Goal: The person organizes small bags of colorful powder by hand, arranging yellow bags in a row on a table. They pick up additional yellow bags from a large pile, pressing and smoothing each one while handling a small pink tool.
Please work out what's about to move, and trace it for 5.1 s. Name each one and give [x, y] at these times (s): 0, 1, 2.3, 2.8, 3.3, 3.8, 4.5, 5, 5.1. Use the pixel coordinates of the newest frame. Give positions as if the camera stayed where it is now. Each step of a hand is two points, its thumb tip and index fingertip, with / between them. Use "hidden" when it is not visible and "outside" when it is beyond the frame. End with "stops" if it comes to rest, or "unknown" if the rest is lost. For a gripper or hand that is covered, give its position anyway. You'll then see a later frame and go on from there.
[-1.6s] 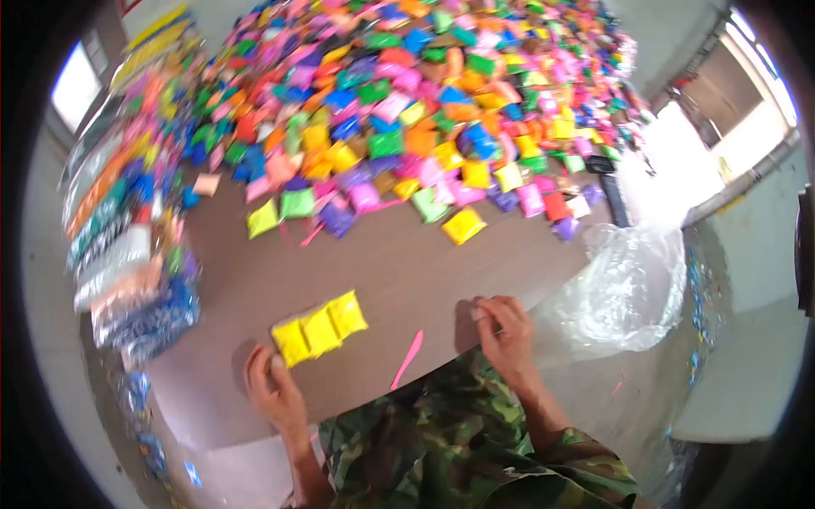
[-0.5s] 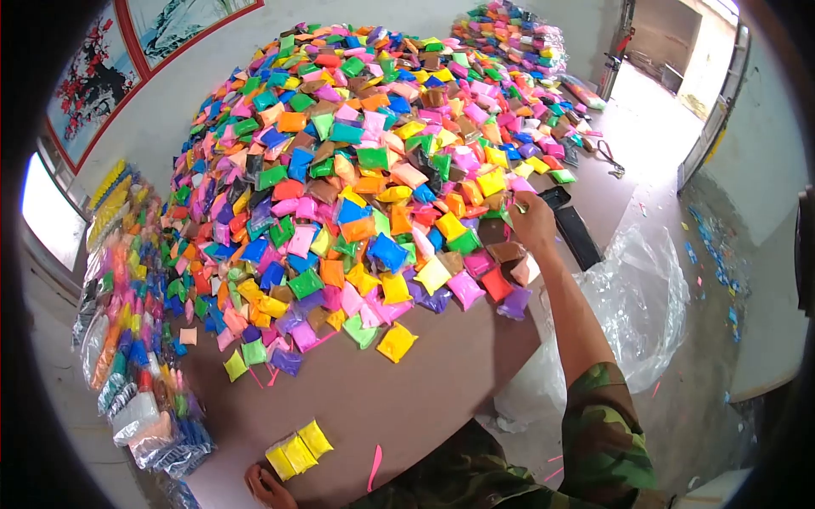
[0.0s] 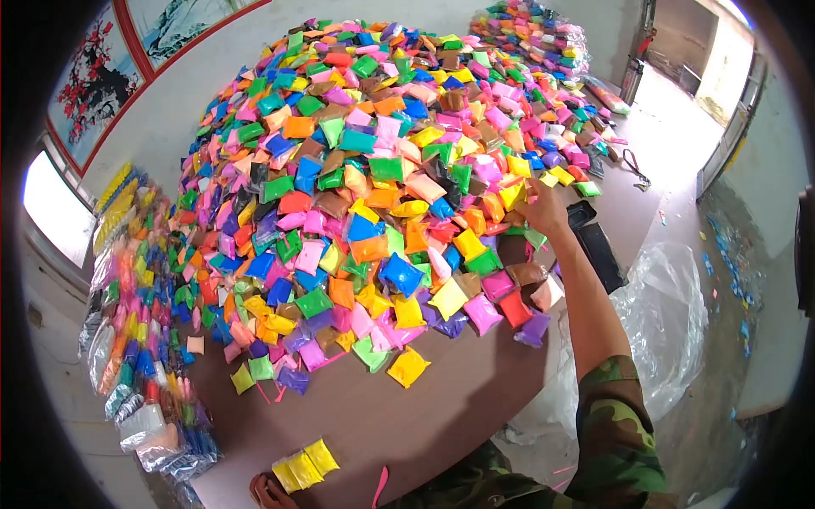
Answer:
small yellow powder bag: [512, 195] [396, 436] [382, 506] [389, 503] [390, 499] [378, 499] stops
left hand: [269, 480]/[266, 474] [275, 489]/[261, 483] outside outside/[385, 508] outside/[383, 504] outside/[374, 508] outside/[364, 504] [375, 507]/[370, 500] [376, 507]/[371, 501]
right hand: [519, 202]/[527, 186] [409, 432]/[417, 433] outside/[377, 505] [391, 508]/[384, 498] [388, 504]/[382, 494] outside/[375, 499] stops

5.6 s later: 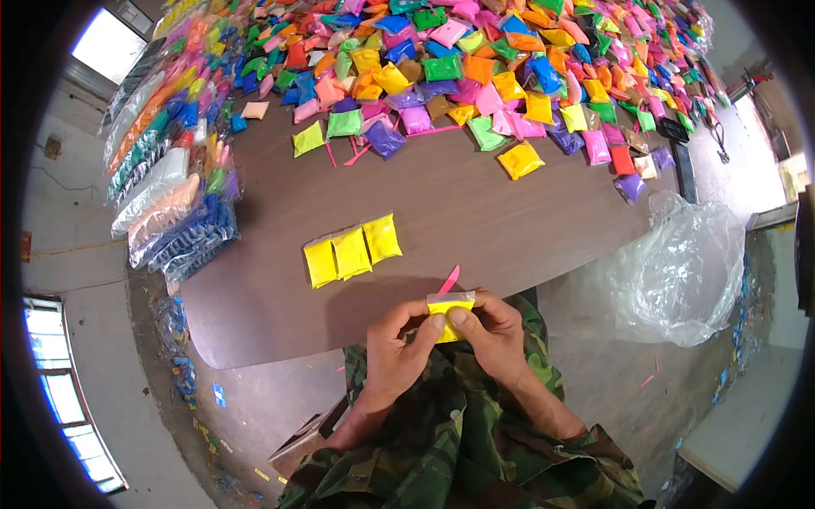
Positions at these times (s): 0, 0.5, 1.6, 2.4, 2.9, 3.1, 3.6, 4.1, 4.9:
small yellow powder bag: [450, 317] [446, 322] [445, 323] [449, 329] [455, 331] [458, 334] [457, 328] [456, 323] [460, 305]
right hand: [455, 316]/[450, 303] [445, 329]/[442, 311] [450, 334]/[442, 323] [445, 340]/[440, 328] [449, 339]/[447, 329] [452, 342]/[449, 333] [457, 335]/[454, 325] [455, 329]/[449, 317] [466, 318]/[458, 303]

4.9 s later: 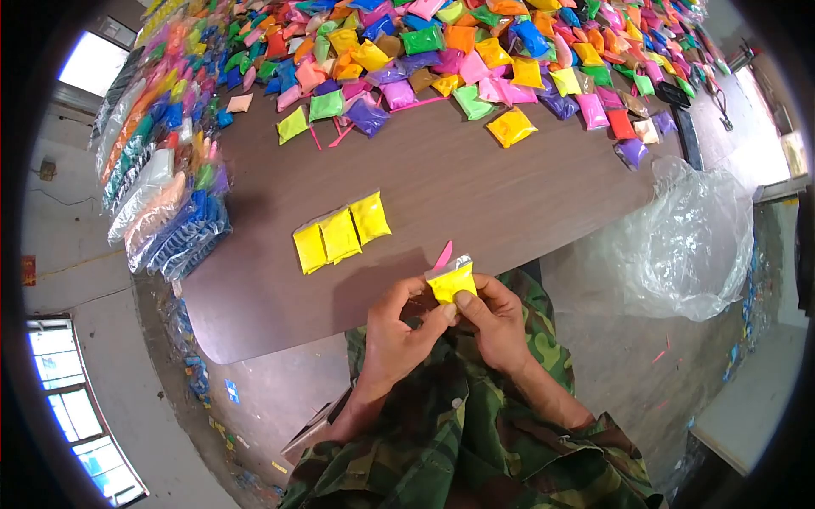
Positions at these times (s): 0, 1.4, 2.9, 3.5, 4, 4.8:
small yellow powder bag: [452, 282] [445, 301] [426, 339] [452, 285] [501, 273] [456, 311]
left hand: [447, 298]/[439, 290] [438, 306]/[431, 306] [423, 354]/[416, 346] [423, 299]/[422, 282] [466, 272]/[470, 258] [430, 321]/[432, 325]
right hand: [460, 296]/[451, 281] [451, 302]/[445, 290] [433, 348]/[423, 333] [474, 325]/[468, 299] [525, 308]/[522, 285] [459, 328]/[472, 300]

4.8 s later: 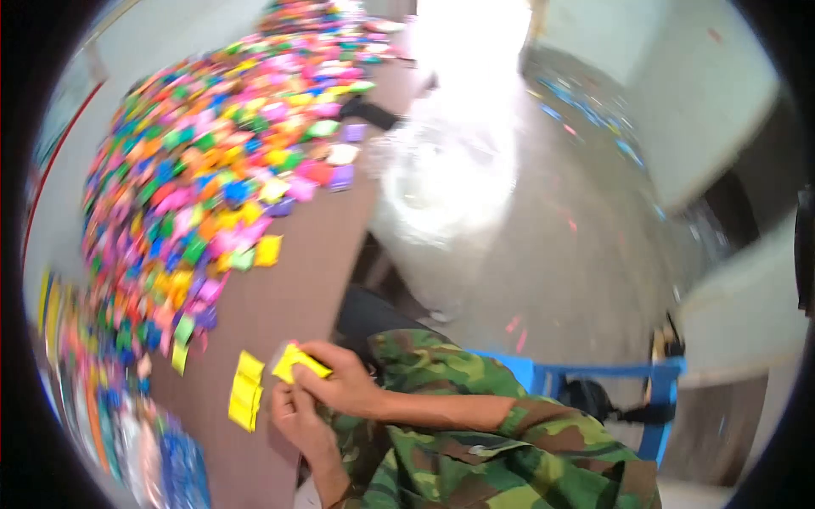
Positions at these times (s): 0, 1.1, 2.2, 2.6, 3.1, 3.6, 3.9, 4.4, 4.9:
small yellow powder bag: [297, 364] [318, 447] [356, 439] [360, 415] [362, 417] [367, 423] [369, 425] [374, 416] [369, 411]
left hand: [295, 382]/[302, 384] [324, 464]/[319, 454] [353, 445]/[356, 448] [371, 425]/[365, 425] [372, 427]/[369, 428] [367, 431]/[370, 434] [365, 430]/[366, 429] [376, 424]/[373, 426] [378, 423]/[373, 423]
right hand: [297, 368]/[296, 351] [328, 448]/[316, 444] [367, 439]/[357, 439] [367, 413]/[357, 414] [370, 416]/[363, 416] [372, 420]/[369, 419] [374, 420]/[370, 419] [372, 409]/[366, 408] [373, 411]/[362, 404]

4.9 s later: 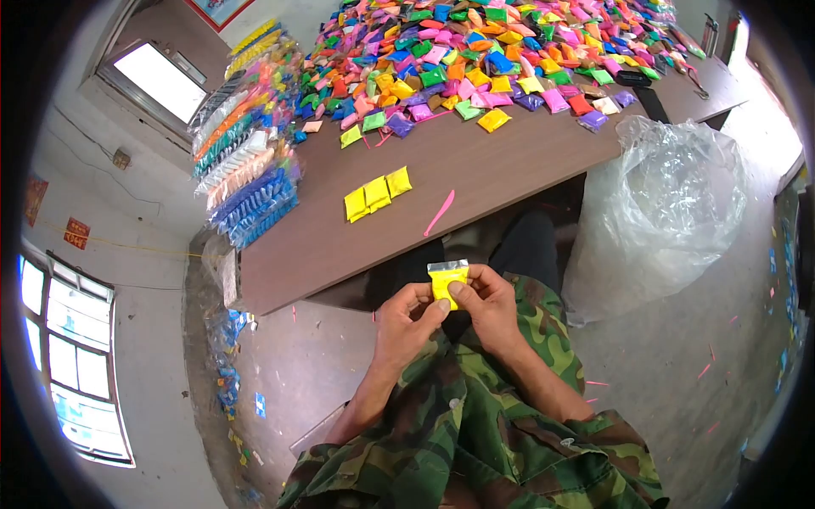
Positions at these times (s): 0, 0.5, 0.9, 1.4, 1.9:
right hand: [451, 286]/[450, 274] [455, 281]/[451, 276] [445, 292]/[442, 274] [448, 289]/[445, 283] [445, 296]/[441, 292]

